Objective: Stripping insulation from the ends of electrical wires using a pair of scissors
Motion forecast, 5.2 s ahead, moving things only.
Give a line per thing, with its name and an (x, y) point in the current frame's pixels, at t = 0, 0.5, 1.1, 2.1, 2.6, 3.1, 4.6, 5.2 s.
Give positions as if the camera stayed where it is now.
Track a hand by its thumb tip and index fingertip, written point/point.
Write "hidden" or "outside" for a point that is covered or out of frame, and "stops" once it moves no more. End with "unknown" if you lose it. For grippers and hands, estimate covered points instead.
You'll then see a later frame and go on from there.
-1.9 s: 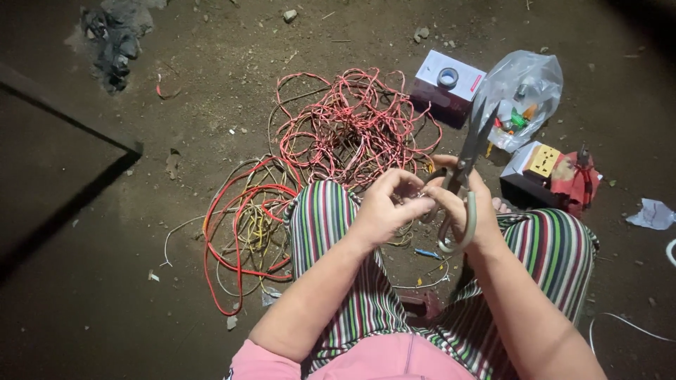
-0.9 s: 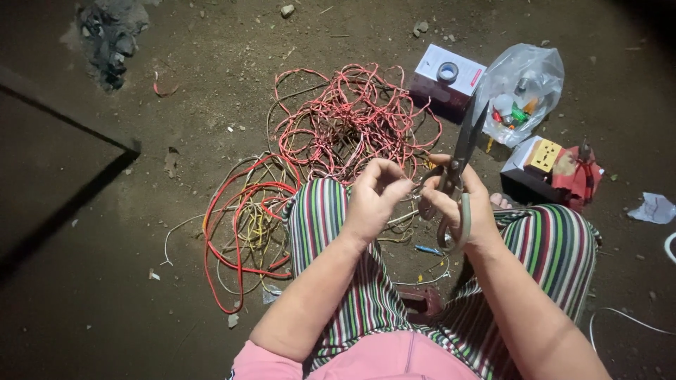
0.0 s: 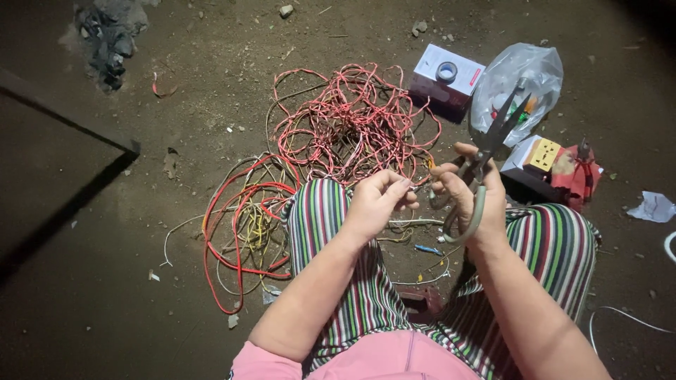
large scissors with gray-green handles: (478, 161) (458, 174) (448, 183) (465, 174) (469, 232) (469, 238) (483, 239) (481, 236)
white electrical wire: (414, 190) (418, 191) (415, 194) (424, 198) (420, 183) (421, 189) stops
left hand: (407, 182)/(411, 186) (411, 189)/(416, 193) (411, 200)/(406, 200) (416, 204)/(424, 204) (413, 190)/(416, 188) (414, 196)/(419, 196) (421, 201)/(423, 200) (416, 197)/(420, 201)
right hand: (444, 174)/(459, 145) (430, 186)/(443, 155) (417, 194)/(429, 163) (434, 189)/(445, 157) (455, 260)/(472, 213) (467, 263)/(475, 217) (468, 287)/(481, 219) (478, 260)/(491, 216)

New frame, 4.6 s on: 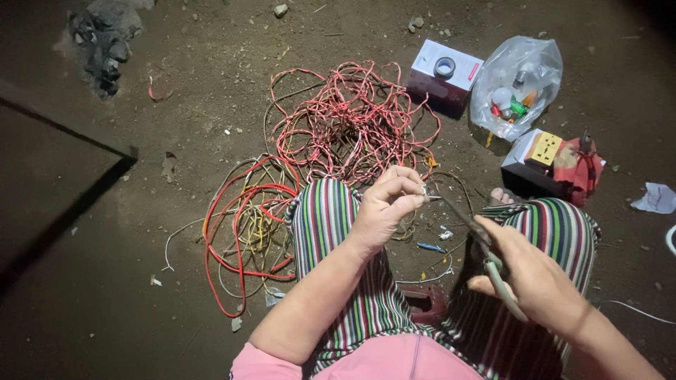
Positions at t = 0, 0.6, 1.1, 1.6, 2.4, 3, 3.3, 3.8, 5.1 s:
right hand: (470, 286)/(481, 217) (479, 259)/(491, 215) (481, 259)/(493, 213) (478, 266)/(482, 219) (493, 256)/(486, 215) (488, 266)/(479, 223) (475, 270)/(476, 227) (479, 260)/(491, 215) (484, 259)/(489, 220)

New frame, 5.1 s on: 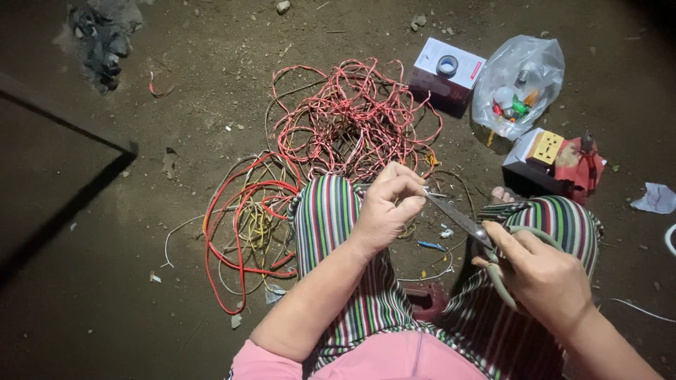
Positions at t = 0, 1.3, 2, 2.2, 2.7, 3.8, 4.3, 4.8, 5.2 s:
large scissors with gray-green handles: (482, 235) (482, 233) (482, 237) (482, 237) (491, 241) (486, 234) (485, 236) (492, 249) (504, 227)
right hand: (485, 258)/(491, 219) (481, 259)/(494, 216) (483, 261)/(491, 221) (482, 263)/(490, 221) (489, 272)/(491, 232) (482, 261)/(496, 219) (486, 259)/(497, 223) (482, 273)/(482, 236) (473, 261)/(496, 204)

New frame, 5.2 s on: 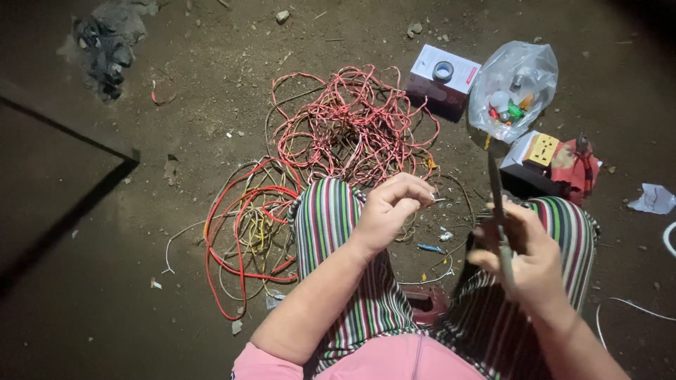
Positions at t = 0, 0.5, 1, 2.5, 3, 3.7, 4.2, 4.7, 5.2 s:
large scissors with gray-green handles: (501, 227) (467, 209) (475, 201) (486, 196) (470, 217) (458, 209) (453, 204) (446, 206) (443, 209)
white electrical wire: (435, 199) (435, 201) (442, 208) (445, 205) (439, 205) (432, 210) (432, 210) stops
left hand: (414, 204)/(428, 204) (428, 204)/(428, 199) (437, 211)/(436, 206) (444, 213)/(438, 212) (436, 223)/(432, 219) (432, 205)/(433, 203) (430, 200)/(428, 201) (429, 196)/(415, 187) (424, 215)/(418, 217)
right hand: (470, 261)/(492, 204) (439, 220)/(461, 190) (450, 218)/(472, 185) (457, 208)/(482, 172) (446, 218)/(473, 175) (434, 219)/(465, 180) (433, 219)/(458, 179) (429, 222)/(462, 175) (428, 224)/(464, 173)

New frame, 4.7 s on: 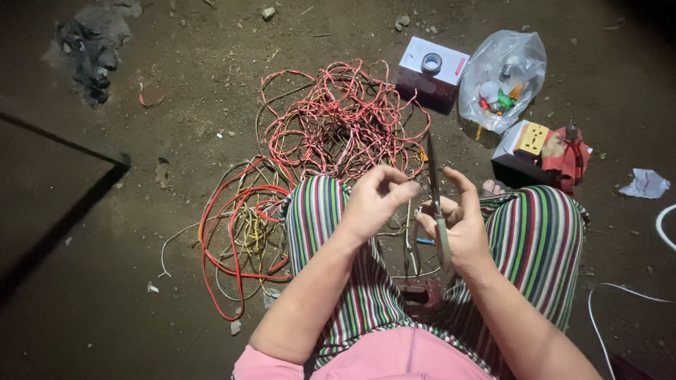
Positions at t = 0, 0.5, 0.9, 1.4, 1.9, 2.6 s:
large scissors with gray-green handles: (436, 201) (434, 203) (432, 204) (426, 215) (465, 260) (505, 288)
left hand: (419, 191)/(405, 183) (415, 210)/(410, 212) (408, 210)/(406, 214) (413, 211)/(412, 223) (412, 207)/(419, 215) unknown
right hand: (420, 217)/(451, 169) (420, 219)/(453, 167) (420, 220)/(456, 168) (422, 226)/(457, 172) (448, 278)/(448, 239) (484, 308)/(489, 267)

